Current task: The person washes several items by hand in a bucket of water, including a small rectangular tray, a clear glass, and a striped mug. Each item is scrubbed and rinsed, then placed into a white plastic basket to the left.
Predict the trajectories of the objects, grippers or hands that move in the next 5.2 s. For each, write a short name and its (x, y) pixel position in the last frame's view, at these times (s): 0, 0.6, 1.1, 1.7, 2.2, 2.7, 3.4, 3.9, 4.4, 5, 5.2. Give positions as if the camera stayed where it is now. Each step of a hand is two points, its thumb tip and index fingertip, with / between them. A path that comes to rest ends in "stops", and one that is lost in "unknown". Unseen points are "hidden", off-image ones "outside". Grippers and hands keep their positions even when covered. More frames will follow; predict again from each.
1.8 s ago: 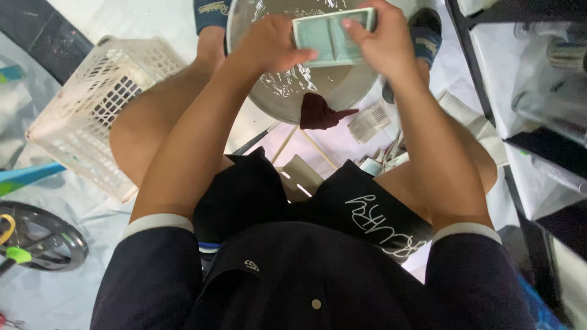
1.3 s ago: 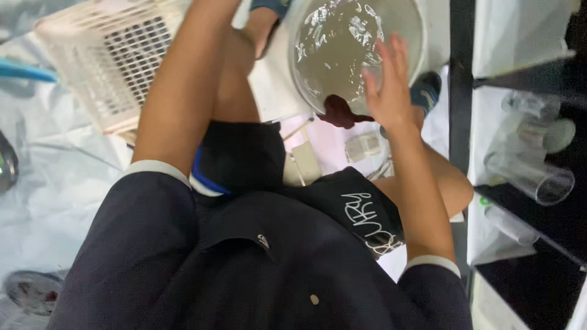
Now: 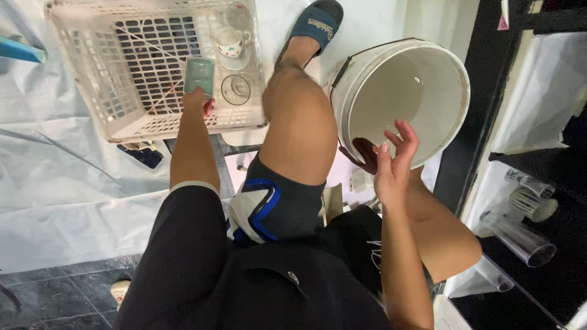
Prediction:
pale green rectangular divided tray: (199, 77) (217, 86) hidden hidden hidden hidden hidden hidden hidden hidden hidden
small clear shot glass: (530, 183) (530, 183) (530, 183) (537, 174) (515, 171) (473, 169) (358, 84) (379, 90) (463, 101) (448, 107) (444, 108)
left hand: (201, 86)/(208, 95) (172, 30)/(148, 25) (443, 140)/(457, 122) (418, 140)/(428, 124) (416, 139)/(424, 126) (473, 173)/(473, 167) (362, 92)/(352, 78) (369, 98)/(377, 81) (441, 112)/(464, 92) (435, 107)/(460, 89) (433, 104)/(454, 87)
right hand: (383, 143)/(405, 122) (385, 155)/(389, 139) (416, 171)/(419, 155) (526, 172)/(530, 169) (505, 174)/(508, 172) (477, 185)/(472, 177) (451, 125)/(459, 109) (460, 130)/(469, 114) (449, 135)/(461, 110) (433, 121)/(442, 102) (428, 119)/(432, 102)

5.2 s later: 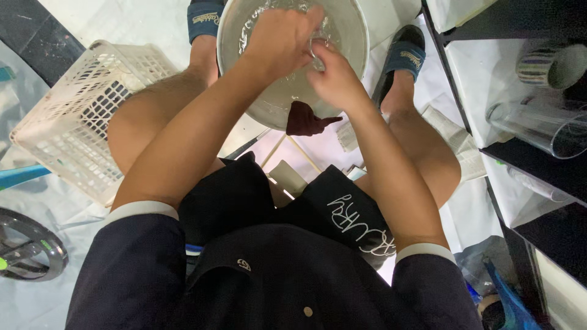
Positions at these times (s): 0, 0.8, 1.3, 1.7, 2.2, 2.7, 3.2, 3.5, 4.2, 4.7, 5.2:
small clear shot glass: (316, 51) (283, 62) (281, 60) (285, 55) (303, 50) (309, 59) (313, 60) (309, 68) (268, 71) (280, 68) (290, 62)
left hand: (306, 54)/(308, 25) (281, 77)/(270, 51) (287, 66)/(278, 57) (286, 61)/(287, 46) (303, 72)/(298, 39) (303, 72)/(309, 46) (306, 65)/(306, 46) (301, 82)/(308, 66) (268, 83)/(257, 60) (283, 69)/(269, 68) (288, 76)/(289, 55)
right hand: (313, 72)/(305, 53) (323, 96)/(316, 74) (322, 96)/(318, 73) (322, 101)/(317, 79) (325, 82)/(306, 55) (326, 86)/(306, 67) (307, 83)/(303, 56) (327, 95)/(308, 70) (324, 102)/(314, 76) (321, 100)/(315, 76) (324, 95)/(316, 69)

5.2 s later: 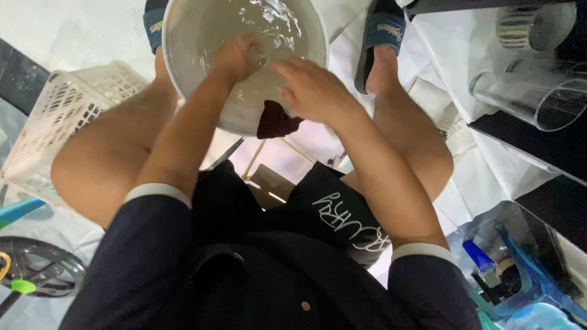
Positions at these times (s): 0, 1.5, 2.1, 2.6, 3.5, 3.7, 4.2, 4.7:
small clear shot glass: (257, 55) (258, 69) (243, 66) (242, 63) (251, 53) (240, 66) (252, 73) (252, 57)
left hand: (257, 71)/(255, 48) (264, 88)/(254, 59) (250, 74)/(229, 56) (240, 61)/(241, 60) (253, 69)/(252, 39) (244, 82)/(241, 54) (248, 90)/(250, 66) (265, 71)/(245, 51)
right hand: (286, 93)/(274, 66) (267, 101)/(266, 84) (285, 99)/(274, 76) (286, 99)/(274, 76) (287, 87)/(255, 59) (272, 98)/(244, 73) (271, 97)/(248, 82) (269, 94)/(250, 60)

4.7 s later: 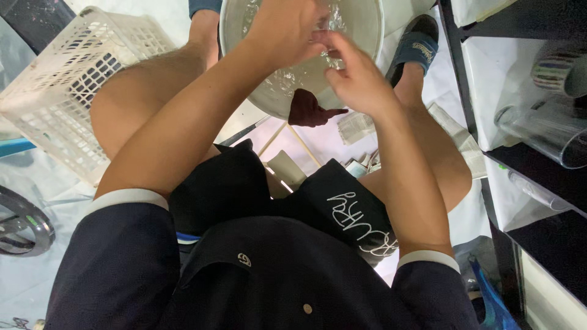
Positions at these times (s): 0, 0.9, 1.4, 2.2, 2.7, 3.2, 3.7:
small clear shot glass: (322, 33) (298, 47) (291, 48) (326, 28) (329, 30) (337, 45) hidden
left hand: (328, 50)/(315, 26) (303, 45)/(284, 31) (292, 44)/(286, 35) (321, 51)/(323, 19) (325, 43)/(330, 15) (327, 52)/(329, 29) (273, 49)/(271, 44)
right hand: (328, 72)/(321, 34) (332, 83)/(328, 56) (333, 90)/(330, 63) (344, 67)/(327, 36) (339, 65)/(324, 37) (333, 63)/(319, 35) (346, 68)/(338, 47)

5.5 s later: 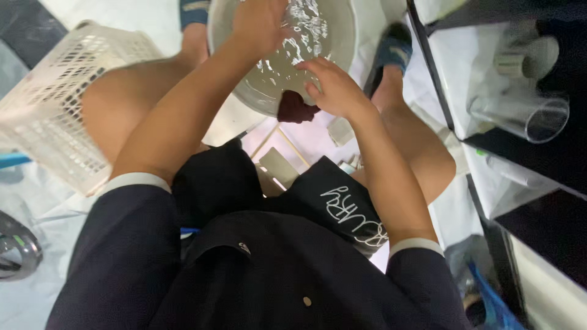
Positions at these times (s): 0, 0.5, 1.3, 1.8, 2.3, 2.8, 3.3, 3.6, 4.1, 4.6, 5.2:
small clear shot glass: hidden hidden (133, 117) (164, 124) hidden hidden hidden hidden hidden hidden hidden
tall clear drinking glass: (521, 114) (521, 114) (521, 114) (521, 114) (521, 114) (521, 114) (543, 131) (508, 146) (328, 54) (272, 54) (284, 30)
right hand: (305, 87)/(297, 68) (282, 128)/(277, 79) (231, 149)/(216, 117) (228, 137)/(214, 105) (257, 138)/(254, 105) (417, 132)/(447, 111) (514, 129)/(531, 129) (490, 147)/(495, 148) (350, 90)/(360, 67) (320, 68)/(326, 28) (324, 81)/(322, 49)

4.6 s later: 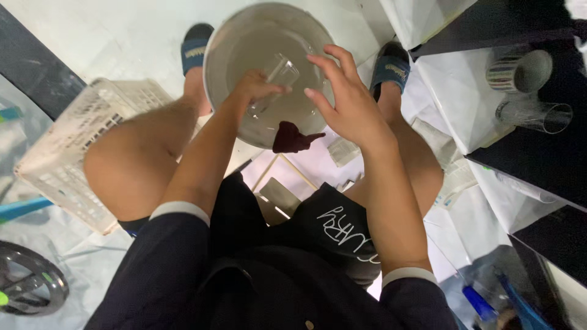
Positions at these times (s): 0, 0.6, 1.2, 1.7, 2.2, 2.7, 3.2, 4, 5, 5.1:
tall clear drinking glass: (273, 82) (282, 60) (267, 97) (250, 97) (258, 95) (272, 78) (269, 89) (277, 86) (253, 86) (256, 89)
left hand: (285, 90)/(270, 84) (274, 97)/(266, 60) (267, 121)/(254, 68) (252, 113)/(247, 79) (258, 114)/(254, 77) (269, 109)/(251, 63) (266, 119)/(246, 86) (281, 103)/(261, 86) (259, 115)/(237, 53) (255, 115)/(240, 58)
right hand: (309, 94)/(311, 59) (315, 105)/(310, 77) (276, 118)/(265, 108) (254, 103)/(248, 98) (260, 95)/(253, 97) (292, 71)/(281, 61) (298, 87)/(296, 79) (307, 92)/(305, 73) (271, 84)/(270, 79) (264, 93)/(260, 85)

